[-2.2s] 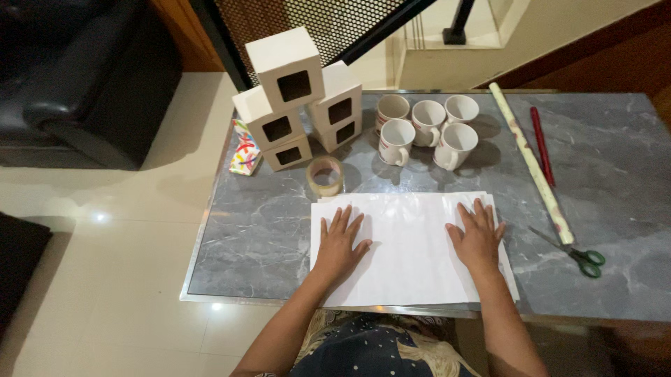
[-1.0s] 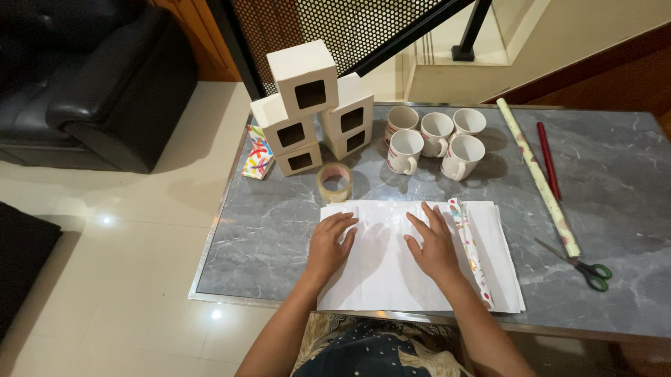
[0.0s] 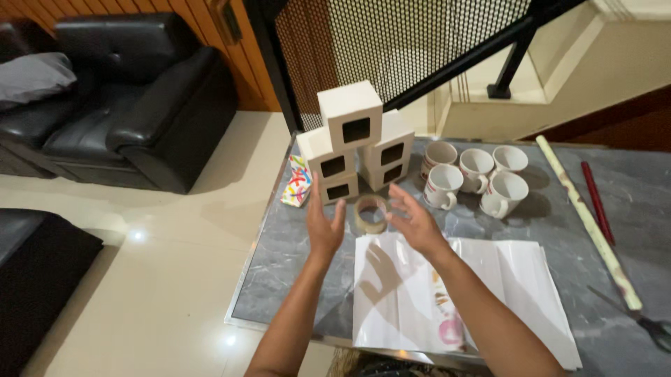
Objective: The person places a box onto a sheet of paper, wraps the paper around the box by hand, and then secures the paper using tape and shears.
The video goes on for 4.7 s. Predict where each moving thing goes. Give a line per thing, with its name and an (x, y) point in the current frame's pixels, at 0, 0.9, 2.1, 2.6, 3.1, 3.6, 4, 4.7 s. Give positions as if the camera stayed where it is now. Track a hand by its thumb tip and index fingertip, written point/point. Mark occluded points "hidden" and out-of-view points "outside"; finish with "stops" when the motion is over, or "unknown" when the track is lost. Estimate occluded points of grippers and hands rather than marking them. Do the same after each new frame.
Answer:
white cardboard box with window: (351, 115) (360, 119) (466, 267) (460, 264) (450, 265) stops
left hand: (342, 202)/(315, 176) (341, 144)/(326, 122) (437, 301)/(423, 263) (407, 289)/(402, 257) (431, 295)/(415, 240) (433, 287)/(413, 237) (436, 289)/(415, 237) (431, 279)/(419, 236)
right hand: (388, 218)/(394, 187) (387, 155)/(397, 118) (482, 292)/(494, 274) (462, 289)/(473, 258) (464, 281)/(464, 266) (453, 294)/(434, 264) (454, 292)/(427, 258) (460, 221)/(449, 209)

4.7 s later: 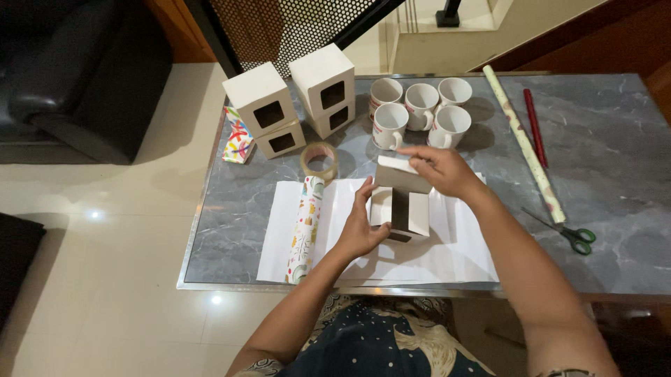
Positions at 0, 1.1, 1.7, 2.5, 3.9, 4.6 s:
white cardboard box with window: (401, 210) (397, 211) (399, 211) (397, 214) (397, 224) (402, 217)
white mug with red print: (449, 128) (449, 128) (449, 128) (449, 128) (404, 192) (410, 200)
left hand: (389, 226)/(375, 184) (389, 232)/(372, 176) (382, 208)/(366, 173) (373, 211)/(377, 183) (378, 209)/(380, 183) (370, 211)/(381, 179)
right hand: (414, 165)/(402, 153) (396, 208)/(400, 188) (432, 204)/(433, 180) (447, 161)/(454, 145) (444, 221)/(432, 231) (429, 221)/(423, 227)

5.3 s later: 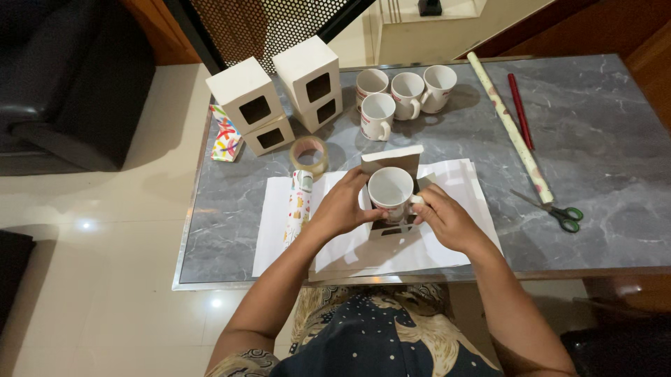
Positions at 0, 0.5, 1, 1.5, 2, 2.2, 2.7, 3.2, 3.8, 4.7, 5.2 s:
white mug with red print: (391, 194) (396, 196) (393, 208) (393, 205) (396, 204) (396, 204) (396, 204) (396, 204) hidden hidden hidden
left hand: (385, 218)/(373, 177) (390, 216)/(378, 180) (378, 207)/(378, 169) (378, 204)/(379, 170) (381, 227)/(379, 207) (383, 229)/(378, 206) (377, 221)/(378, 205) (378, 225)/(378, 204) (373, 228)/(365, 195) (368, 229)/(374, 205) (371, 224)/(373, 210)
right hand: (415, 205)/(413, 207) (420, 205)/(403, 178) (419, 210)/(411, 213) (414, 211)/(407, 208) (447, 201)/(436, 198) (427, 209)/(425, 198) (420, 206)/(427, 190) (421, 201)/(428, 178) (416, 225)/(419, 215) stops

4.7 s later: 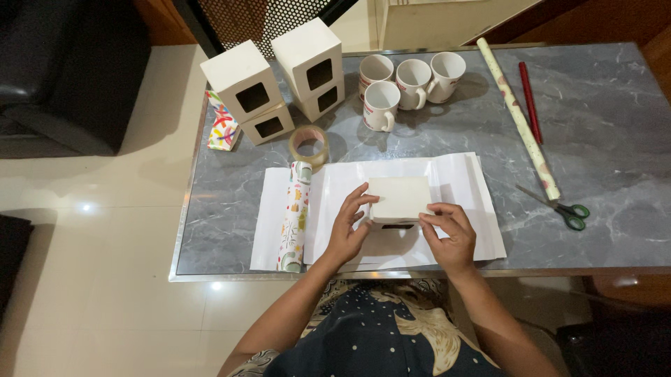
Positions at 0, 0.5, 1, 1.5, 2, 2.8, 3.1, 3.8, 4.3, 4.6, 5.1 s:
white cardboard box with window: (399, 201) (398, 202) (398, 202) (399, 200) (398, 202) (397, 205) (403, 197) (431, 176) (451, 152) (456, 146) (389, 186)
white mug with red print: hidden hidden hidden hidden hidden hidden (397, 216) (420, 193) (439, 164) (444, 160) (382, 202)
colorful patterned wrapping paper sheet with white back: (286, 218) (286, 218) (286, 218) (286, 218) (286, 218) (286, 218) (288, 217) (344, 207) (372, 215) (381, 216) (381, 220)
left hand: (369, 225)/(376, 200) (373, 219)/(376, 206) (371, 220)/(378, 210) (371, 220)/(380, 211) (369, 228)/(377, 217) (371, 245)/(363, 205) (312, 240)/(301, 203) (355, 221)/(324, 176) (383, 226)/(385, 203) (404, 230)/(390, 213) (409, 221)/(415, 208)
right hand: (420, 221)/(422, 215) (420, 220)/(421, 215) (420, 219)/(423, 212) (420, 220)/(423, 214) (420, 222)/(421, 213) (403, 237)/(425, 175) (406, 223)/(426, 176) (429, 199)/(467, 162) (445, 168)/(489, 141) (448, 164)/(497, 136) (397, 205)/(429, 171)

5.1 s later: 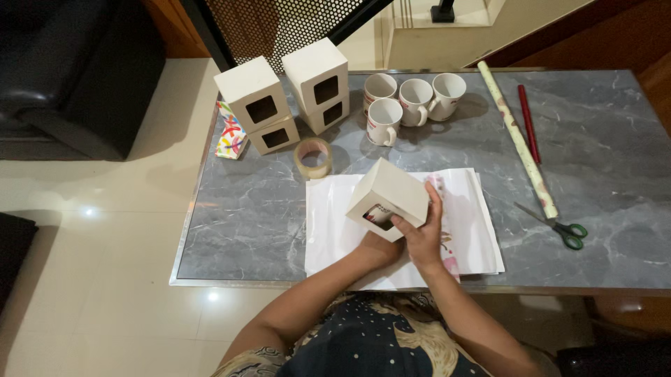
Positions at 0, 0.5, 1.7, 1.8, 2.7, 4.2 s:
white cardboard box with window: (388, 199) (406, 203) (404, 220) (403, 222) (399, 217) (399, 217)
white mug with red print: (381, 215) (397, 220) hidden hidden hidden hidden
colorful patterned wrapping paper sheet with white back: (380, 232) (375, 233) (375, 229) (376, 229) (388, 229) (395, 226)
left hand: (408, 234)/(413, 221) (381, 243)/(380, 218) (351, 228)/(351, 201) (354, 226)/(354, 200) (396, 260)/(364, 206) (392, 250)/(378, 214)
right hand: (395, 218)/(427, 185) (409, 220)/(442, 188) (410, 247)/(431, 194) (409, 248)/(434, 194) (416, 252)/(430, 220) (450, 212)/(447, 195)

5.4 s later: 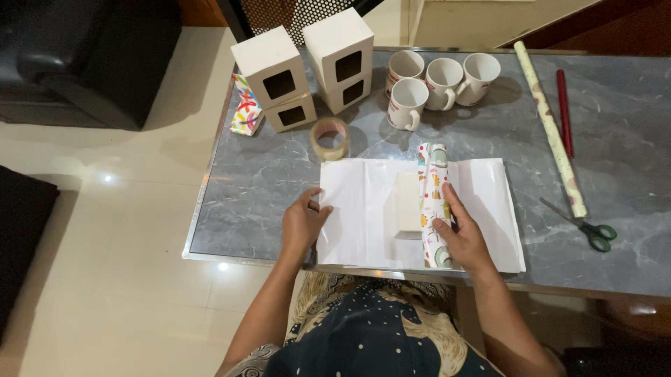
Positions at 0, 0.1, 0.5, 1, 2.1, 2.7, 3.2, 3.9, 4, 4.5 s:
colorful patterned wrapping paper sheet with white back: (393, 212) (394, 213) (397, 211) (411, 210) (420, 205) stops
left hand: (330, 211)/(320, 193) (329, 212)/(318, 189) (357, 197)/(349, 170) (372, 202)/(364, 184) (416, 215)/(418, 180) (422, 219)/(422, 182) (425, 219)/(422, 180) (415, 213)/(421, 187) (412, 206)/(419, 185) (418, 204)/(428, 189)
right hand: (433, 221)/(445, 187) (433, 223)/(446, 187) (437, 219)/(455, 184) (465, 206)/(454, 187) (436, 262)/(437, 211) (446, 235)/(459, 203) (498, 232)/(480, 207) (429, 254)/(423, 220) (428, 256)/(423, 220) (426, 255)/(418, 228)

